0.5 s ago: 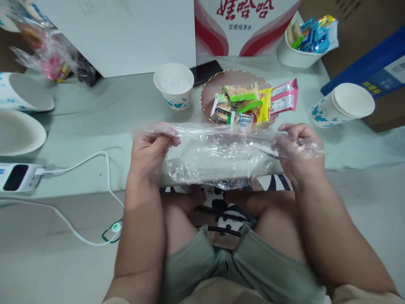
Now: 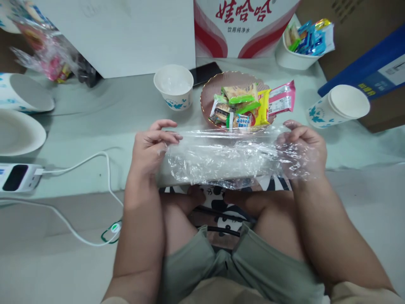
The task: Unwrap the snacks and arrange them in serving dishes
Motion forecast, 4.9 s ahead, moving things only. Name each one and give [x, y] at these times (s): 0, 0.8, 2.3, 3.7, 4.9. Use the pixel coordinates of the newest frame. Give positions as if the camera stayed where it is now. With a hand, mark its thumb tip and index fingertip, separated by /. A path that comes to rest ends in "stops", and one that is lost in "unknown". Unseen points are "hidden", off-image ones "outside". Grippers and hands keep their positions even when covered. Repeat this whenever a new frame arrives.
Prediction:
clear plastic wrapper: [231, 156] [227, 153] [216, 151] [224, 153] [221, 162]
left hand: [175, 143]/[175, 143] [184, 140]/[175, 137] [177, 136]/[168, 133] [222, 159]/[224, 152] [217, 151]/[221, 148]
right hand: [280, 136]/[282, 144] [272, 137]/[284, 136] [261, 152]/[261, 167] [223, 172]/[211, 152] [230, 160]/[226, 160]

